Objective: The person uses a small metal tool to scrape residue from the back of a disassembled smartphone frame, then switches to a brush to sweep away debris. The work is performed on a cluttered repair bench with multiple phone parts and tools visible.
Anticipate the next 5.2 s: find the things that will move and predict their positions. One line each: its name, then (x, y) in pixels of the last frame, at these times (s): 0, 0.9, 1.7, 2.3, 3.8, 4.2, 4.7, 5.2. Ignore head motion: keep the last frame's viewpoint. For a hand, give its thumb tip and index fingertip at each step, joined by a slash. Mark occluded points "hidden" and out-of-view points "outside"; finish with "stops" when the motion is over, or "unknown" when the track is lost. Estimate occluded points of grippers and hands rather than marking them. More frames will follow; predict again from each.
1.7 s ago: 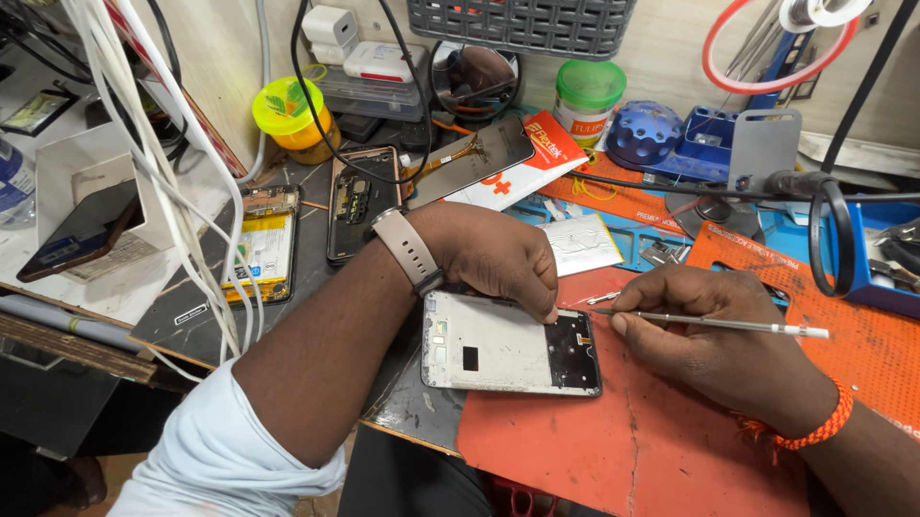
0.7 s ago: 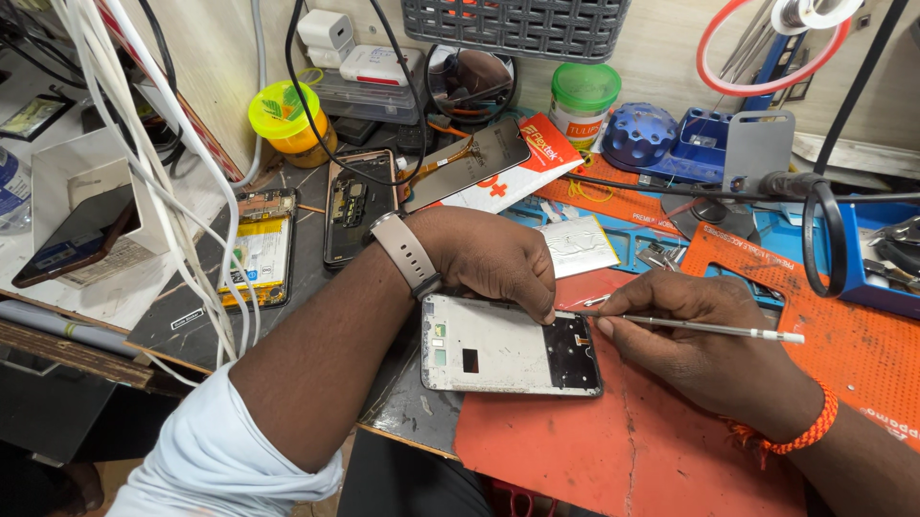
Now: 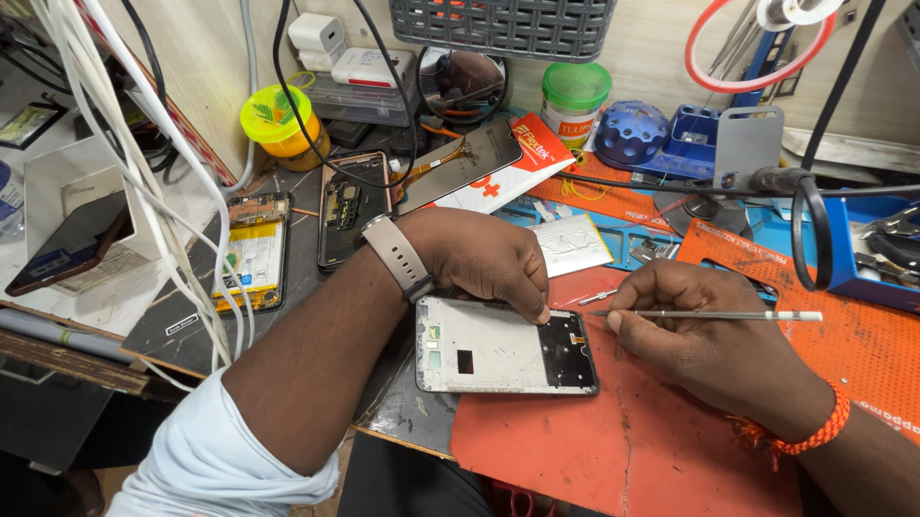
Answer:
thin metal scraping tool: (707, 314) (680, 318) (690, 314) (686, 320) (683, 339) (690, 339) (688, 337) (679, 332)
right hand: (608, 320)/(616, 326) (597, 323)/(597, 312) (605, 323)/(608, 320) (603, 326)/(607, 313) (602, 338)/(604, 323) (604, 337)/(607, 327) (604, 342)/(606, 326) (598, 338)/(600, 321)

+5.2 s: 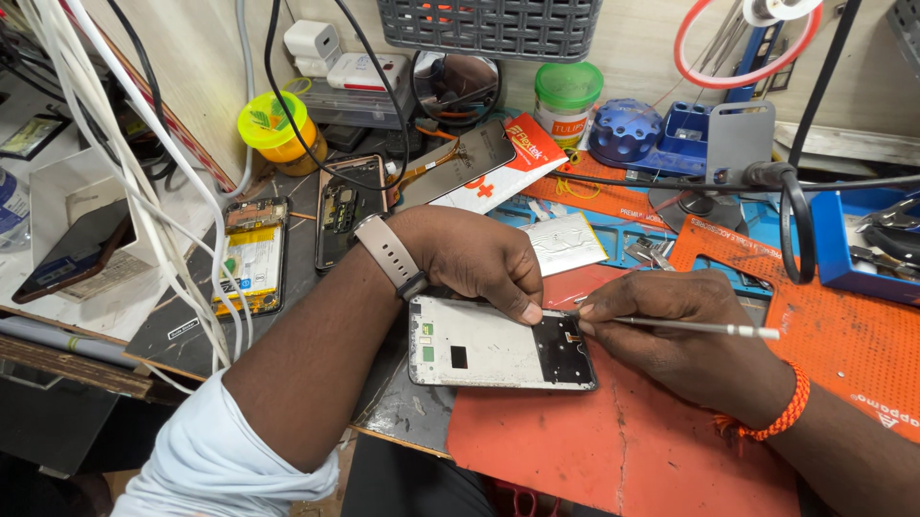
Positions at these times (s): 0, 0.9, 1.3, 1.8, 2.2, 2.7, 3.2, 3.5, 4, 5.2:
white and black smartphone frame: (500, 346) (487, 327) (489, 344) (492, 344) (493, 344) (495, 342) (497, 342) (498, 342) (496, 342) (501, 334)
thin metal scraping tool: (673, 325) (670, 315) (691, 314) (682, 323) (680, 322) (682, 317) (683, 319) (686, 323) (664, 321) (666, 328)
left hand: (536, 327)/(525, 337) (515, 313)/(506, 305) (517, 324)/(510, 315) (517, 324)/(510, 315) (518, 325)/(512, 315) (520, 325)/(513, 316) (525, 325)/(516, 315) (526, 323)/(516, 314) (522, 325)/(516, 317) (498, 300)/(476, 297)
right hand: (593, 333)/(595, 316) (592, 327)/(589, 313) (596, 339)/(604, 330) (595, 347)/(600, 338) (590, 346)/(596, 332) (591, 340)/(599, 329) (590, 340)/(600, 331) (591, 342)/(595, 327) (587, 340)/(589, 322) (574, 337)/(584, 321)

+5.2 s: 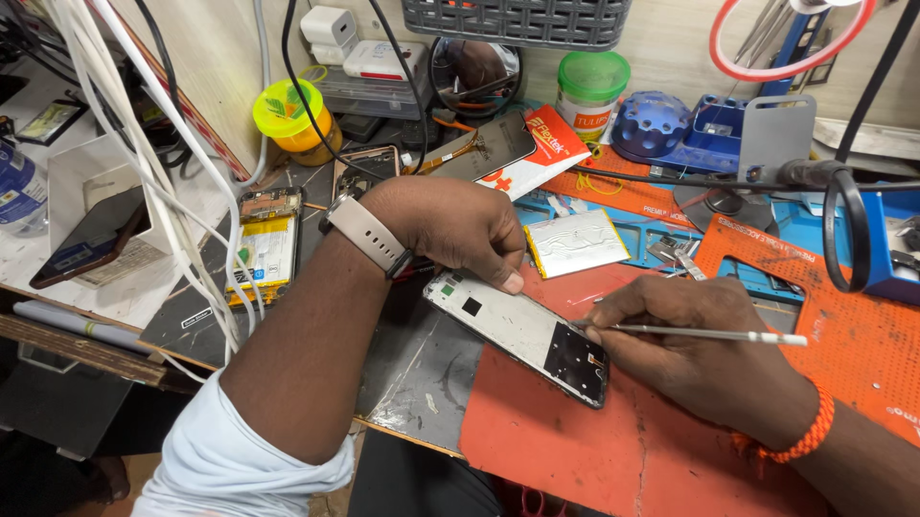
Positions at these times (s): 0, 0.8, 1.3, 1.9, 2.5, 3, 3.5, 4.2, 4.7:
white and black smartphone frame: (516, 332) (528, 344) (523, 350) (545, 344) stops
left hand: (514, 297)/(490, 293) (529, 307)/(499, 299) (514, 295)/(502, 271) (532, 280)/(510, 279) (527, 293)/(480, 273) stops
right hand: (593, 338)/(604, 321) (592, 338)/(599, 320) (616, 320)/(619, 315) (606, 332)/(610, 322) (619, 343)/(631, 338) (611, 341)/(631, 339) (614, 339)/(633, 343) (610, 338)/(634, 345) (612, 337)/(630, 336)

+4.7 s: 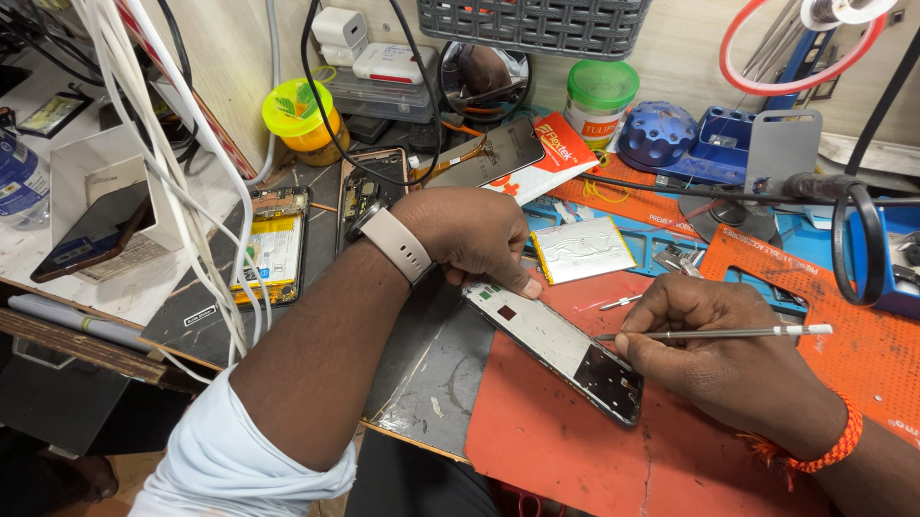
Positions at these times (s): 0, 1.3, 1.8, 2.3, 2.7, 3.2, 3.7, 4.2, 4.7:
thin metal scraping tool: (712, 333) (683, 324) (709, 338) (684, 343) (673, 345) (705, 346) (682, 344) (716, 349) (749, 359)
right hand: (618, 345)/(636, 344) (597, 332)/(609, 332) (609, 345)/(622, 342) (596, 343)/(609, 342) (605, 342)/(608, 337) (602, 345)/(619, 348) (607, 344)/(616, 347) (614, 351)/(637, 353) (625, 370)/(657, 367)

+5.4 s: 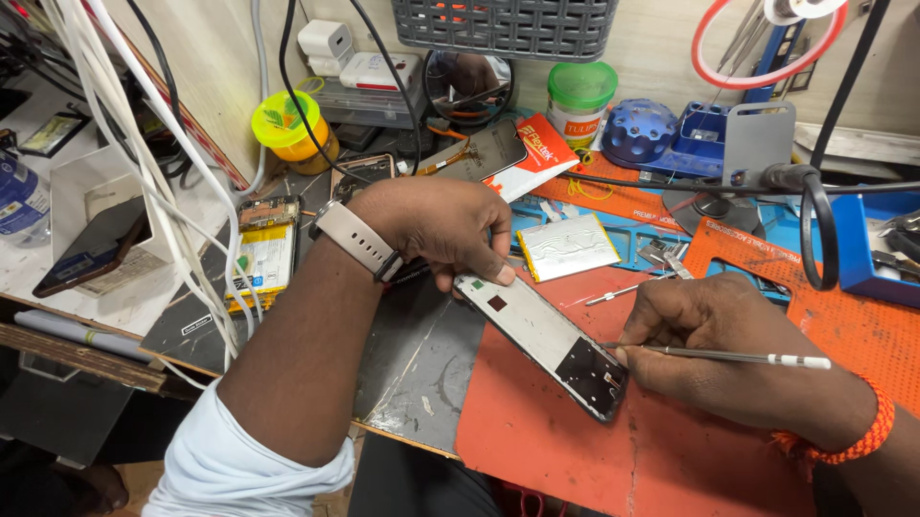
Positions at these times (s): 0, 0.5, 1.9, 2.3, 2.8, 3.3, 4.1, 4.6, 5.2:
white and black smartphone frame: (542, 340) (560, 359) (564, 356) (562, 356) (562, 360) (561, 368) stops
thin metal scraping tool: (714, 353) (706, 347) (696, 332) (666, 336) (681, 339) (706, 337) (690, 334) (683, 333) (676, 330)
left hand: (509, 281)/(488, 268) (524, 300)/(503, 292) (525, 298)/(502, 287) (530, 301)/(507, 289) (528, 301)/(503, 287) (527, 305)/(506, 290) stops
right hand: (630, 360)/(648, 364) (605, 346)/(626, 349) (594, 343)/(613, 345) (584, 334)/(600, 337) (593, 337)/(603, 340) (619, 344)/(624, 335) (602, 347)/(610, 342) (588, 341)/(600, 339) (573, 332)/(593, 328)

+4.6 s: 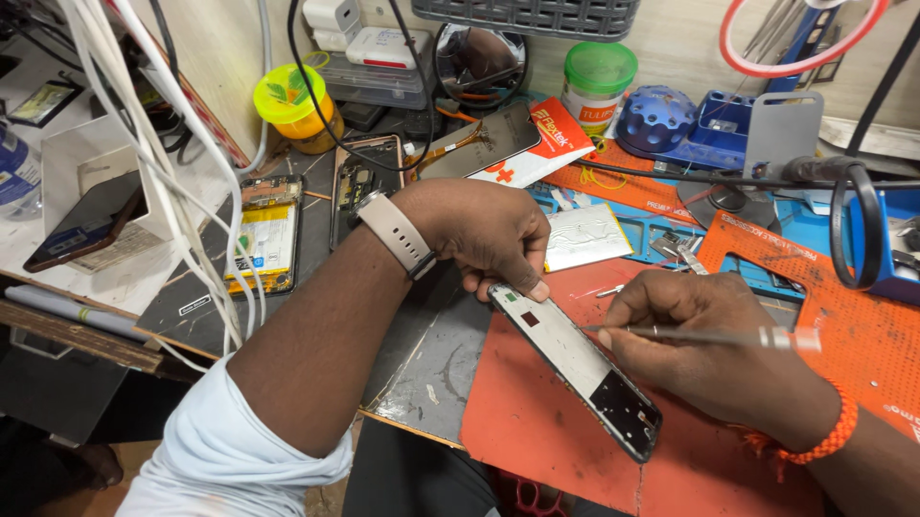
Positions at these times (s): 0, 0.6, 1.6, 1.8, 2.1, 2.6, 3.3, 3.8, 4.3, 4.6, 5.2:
thin metal scraping tool: (701, 333) (694, 330) (659, 331) (658, 328) (677, 320) (678, 317) (672, 302) (670, 299) (651, 292) (657, 298) (641, 292)
left hand: (539, 299)/(518, 283) (543, 300)/(519, 285) (526, 301)/(494, 283) (530, 306)/(504, 293) (533, 291)/(520, 286) (534, 293)/(523, 289) (537, 294)/(519, 282) stops
right hand: (601, 338)/(613, 336) (586, 329)/(606, 325) (579, 326)/(585, 309) (576, 325)/(583, 307) (581, 317)/(592, 307) (584, 321)/(594, 314) (577, 308)/(594, 305) (578, 311)/(588, 307) (568, 303)/(581, 296) (567, 304)/(576, 296) (563, 299)/(560, 285)

